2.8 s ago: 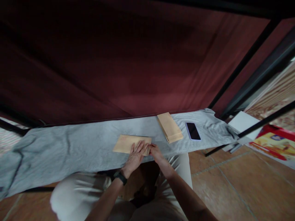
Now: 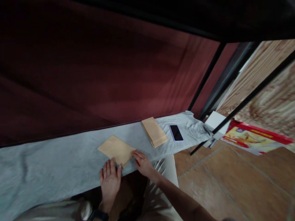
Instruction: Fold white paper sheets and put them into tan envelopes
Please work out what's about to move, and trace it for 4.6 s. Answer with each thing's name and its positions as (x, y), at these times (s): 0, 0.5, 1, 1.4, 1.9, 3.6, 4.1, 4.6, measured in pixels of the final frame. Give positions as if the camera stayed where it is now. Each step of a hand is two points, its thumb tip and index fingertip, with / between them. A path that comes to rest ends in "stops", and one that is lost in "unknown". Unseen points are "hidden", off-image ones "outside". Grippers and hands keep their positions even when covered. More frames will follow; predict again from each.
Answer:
tan paper envelope: (117, 150) (121, 144) (122, 142) (128, 143) (128, 141) hidden (147, 139) (146, 133)
left hand: (119, 167)/(113, 158) (123, 154)/(118, 152) unknown
right hand: (135, 161)/(131, 153) (127, 165)/(129, 153) (131, 156)/(128, 150) (134, 152)/(135, 146) (132, 161)/(132, 153) (141, 164)/(136, 157) (148, 165)/(142, 164) (151, 158)/(146, 153)

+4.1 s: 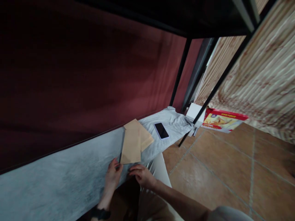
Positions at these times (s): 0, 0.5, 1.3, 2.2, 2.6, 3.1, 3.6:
tan paper envelope: (131, 145) (130, 139) stops
smartphone in lavender case: (161, 131) (161, 131) hidden (100, 212) (100, 211) (98, 206) (99, 205)
left hand: (122, 164)/(118, 159) (127, 156)/(125, 153) (127, 166)/(126, 163) (86, 216)/(95, 208) (85, 216)/(94, 212) (79, 215)/(95, 201) (81, 214)/(98, 198)
right hand: (136, 174)/(129, 175) (139, 165)/(132, 162) unknown

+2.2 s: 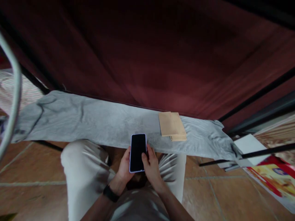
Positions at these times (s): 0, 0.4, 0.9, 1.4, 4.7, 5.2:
smartphone in lavender case: (138, 153) (138, 152) (136, 148) (137, 148) (122, 139) (122, 138)
left hand: (133, 148)/(139, 148) (133, 147)/(138, 149) (131, 144)/(139, 144) (132, 144)/(141, 144) (117, 136)/(128, 135) (117, 136)/(129, 135)
right hand: (144, 154)/(146, 144) (146, 154)/(146, 144) (146, 154)/(145, 145) (140, 160)/(147, 146) unknown

